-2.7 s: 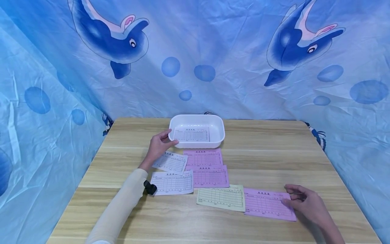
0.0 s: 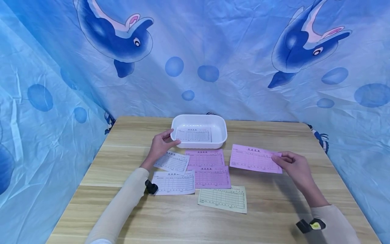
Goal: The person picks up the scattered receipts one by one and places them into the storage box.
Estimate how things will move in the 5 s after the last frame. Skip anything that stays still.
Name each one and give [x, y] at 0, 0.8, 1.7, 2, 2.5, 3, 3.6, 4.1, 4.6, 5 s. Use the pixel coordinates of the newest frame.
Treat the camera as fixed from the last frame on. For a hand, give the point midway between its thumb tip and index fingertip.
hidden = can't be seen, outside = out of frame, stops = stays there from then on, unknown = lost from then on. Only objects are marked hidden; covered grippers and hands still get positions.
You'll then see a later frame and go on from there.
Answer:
pink receipt: [256, 159] [235, 135] [206, 123] [200, 125] [195, 128] [193, 132] stops
right hand: [273, 157] [250, 132] [218, 119] [211, 120] [205, 122] [202, 124] [208, 119] [216, 123] [224, 143] [225, 159]

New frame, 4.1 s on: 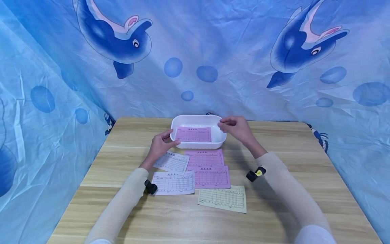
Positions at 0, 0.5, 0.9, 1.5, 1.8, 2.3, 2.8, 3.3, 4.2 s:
pink receipt: [210, 178] [210, 178] [210, 178] [210, 178] [210, 178] [210, 177] [210, 176] [212, 173] [216, 161]
right hand: [216, 123] [223, 143] [225, 159] [224, 168] [223, 170] [221, 171] [222, 171] [226, 168] [232, 158]

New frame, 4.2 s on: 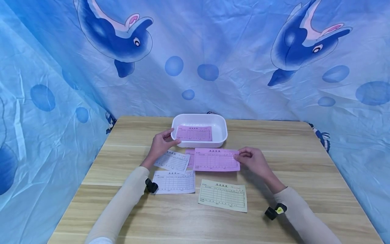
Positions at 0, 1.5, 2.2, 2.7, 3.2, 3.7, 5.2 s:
pink receipt: [217, 160] [207, 122] [200, 123] [196, 128] [194, 129] [194, 133] [194, 133]
right hand: [233, 157] [222, 120] [213, 119] [209, 123] [205, 123] [208, 119] [238, 157]

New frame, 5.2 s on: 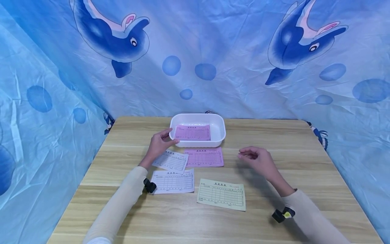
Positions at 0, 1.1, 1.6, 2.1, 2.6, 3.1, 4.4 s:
yellow receipt: [221, 195] [221, 195] [222, 195] [222, 193] [223, 188] [223, 176] [216, 139]
right hand: [236, 155] [237, 184] [237, 188] [238, 189] [239, 184] [240, 172] [232, 134]

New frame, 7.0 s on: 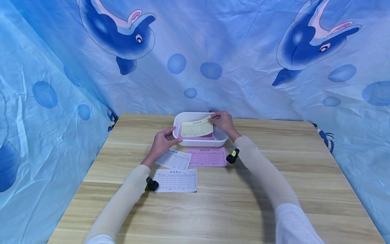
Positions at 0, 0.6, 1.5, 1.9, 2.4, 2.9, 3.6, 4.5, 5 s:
yellow receipt: [197, 127] [197, 136] stops
pink receipt: [207, 157] [207, 157] [207, 157] [207, 157] [207, 157] [207, 157] [207, 157] [215, 156] [219, 153]
right hand: [206, 119] [210, 113] [212, 133] [217, 145] [222, 150] [222, 152] [221, 154] [230, 151] [234, 149]

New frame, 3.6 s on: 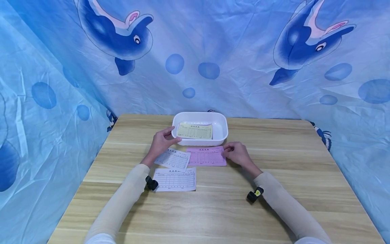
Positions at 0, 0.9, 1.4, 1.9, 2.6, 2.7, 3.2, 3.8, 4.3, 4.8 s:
pink receipt: [206, 156] [213, 155] [217, 152] [214, 144] [212, 126] [212, 124] [206, 118] [198, 122] [195, 127] [195, 132]
right hand: [219, 153] [228, 150] [233, 148] [230, 140] [228, 123] [227, 121] [221, 114] [210, 118] [205, 122] [206, 121]

